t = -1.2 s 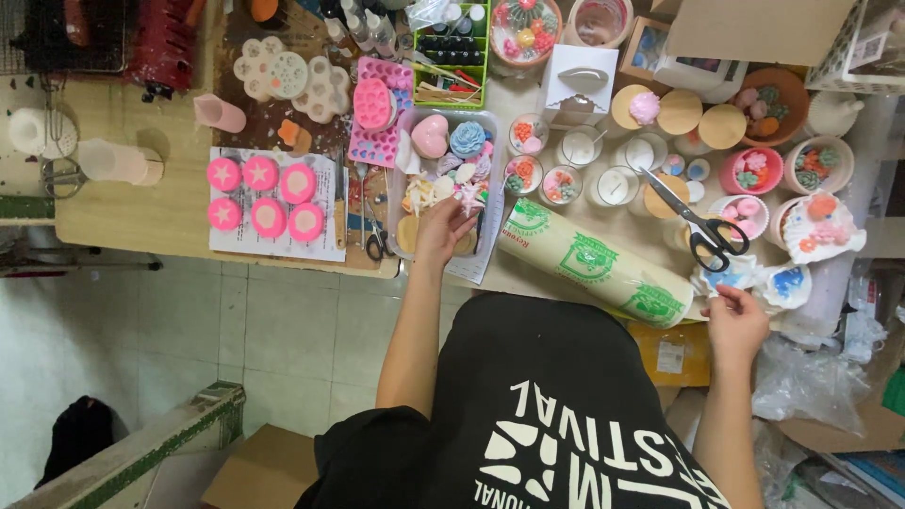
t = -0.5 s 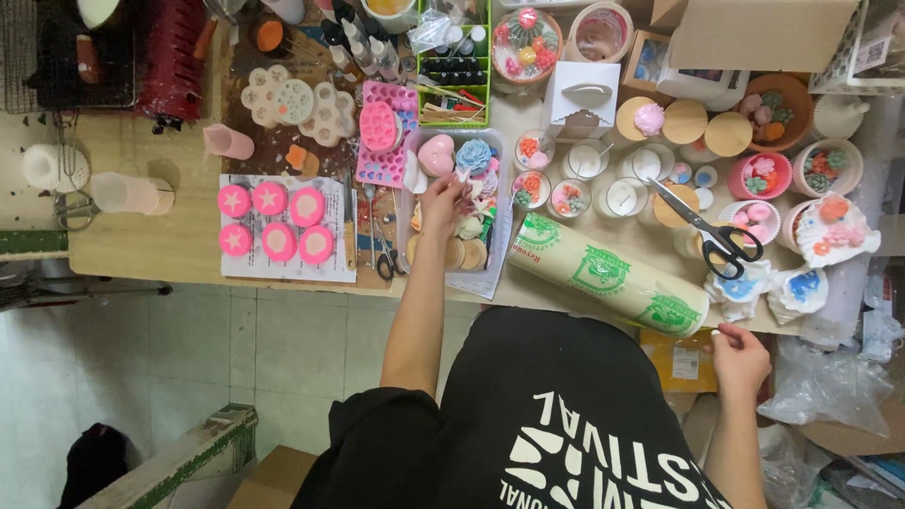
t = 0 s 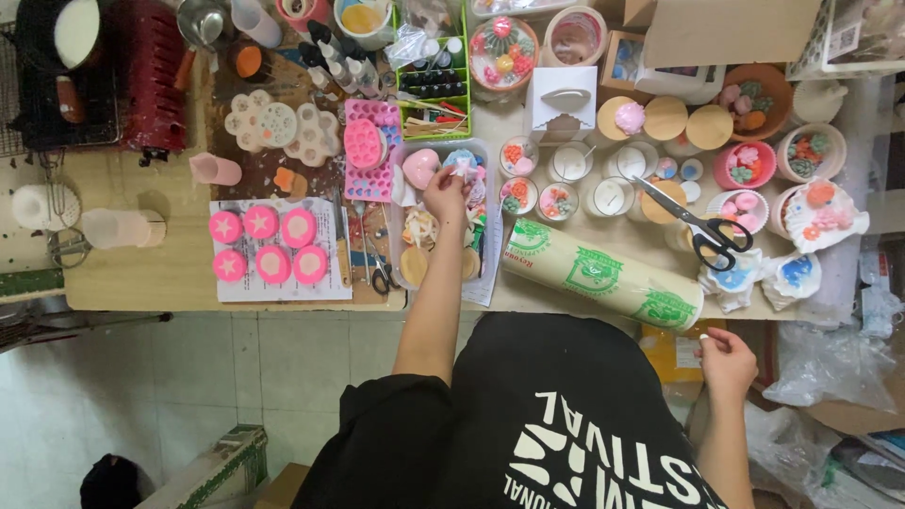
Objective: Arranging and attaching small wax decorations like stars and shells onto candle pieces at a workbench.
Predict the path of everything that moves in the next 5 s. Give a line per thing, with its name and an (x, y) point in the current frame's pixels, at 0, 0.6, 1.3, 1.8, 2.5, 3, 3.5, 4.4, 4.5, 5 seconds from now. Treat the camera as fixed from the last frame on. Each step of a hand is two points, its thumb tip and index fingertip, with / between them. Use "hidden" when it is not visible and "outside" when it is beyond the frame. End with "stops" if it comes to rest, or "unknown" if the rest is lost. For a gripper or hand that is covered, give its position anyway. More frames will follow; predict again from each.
pink and white wax starfish: hidden hidden (461, 208) (461, 208) (461, 208) (461, 208) (451, 210) (466, 198) (465, 201) (568, 230)
plastic wrap roll with green print: (602, 276) (602, 274) (594, 273) (592, 273) (583, 276) (581, 280) (583, 281) (584, 268) (589, 269) (596, 277)
small white wax piece: (703, 336) (686, 338) (668, 312) (653, 291) (655, 309) (670, 306) (669, 309) (658, 299) (663, 296) (652, 290)
left hand: (462, 175)/(455, 167) (449, 203)/(453, 201) (513, 251)/(498, 227) (512, 247)/(497, 225) (510, 247)/(499, 229) (475, 230)/(460, 220) (446, 211)/(436, 199) (468, 217)/(476, 204) (468, 211)/(470, 199) (565, 210)/(582, 221)
right hand: (706, 337)/(710, 331) (692, 310)/(686, 311) (657, 305)/(665, 291) (652, 290)/(657, 288) (657, 310)/(657, 298) (667, 307)/(668, 301) (665, 309)/(666, 304) (661, 300)/(656, 293) (662, 298)/(659, 295) (659, 293)/(656, 286)

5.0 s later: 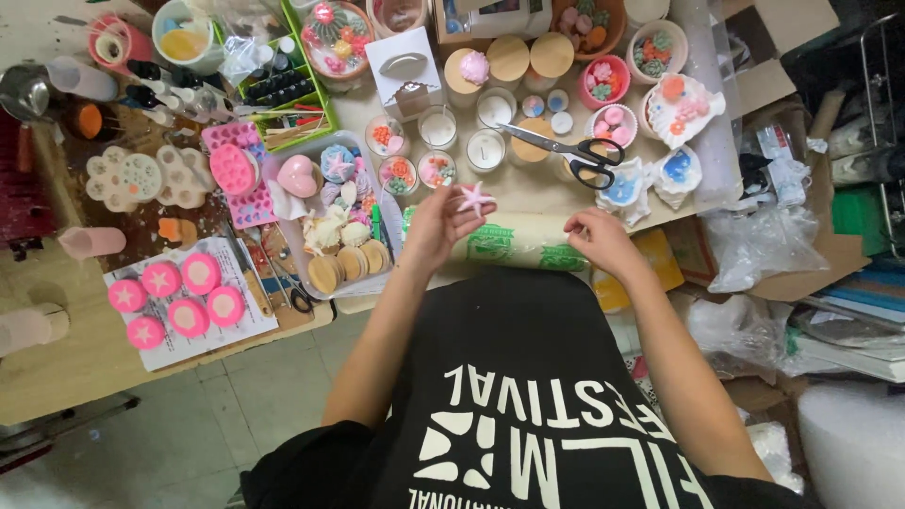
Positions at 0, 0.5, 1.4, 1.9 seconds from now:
pink and white wax starfish: (474, 199) (504, 206) (544, 235) (543, 232)
left hand: (448, 182)/(471, 187) (505, 206)/(508, 197) (558, 239)/(553, 231) (557, 235)/(554, 229)

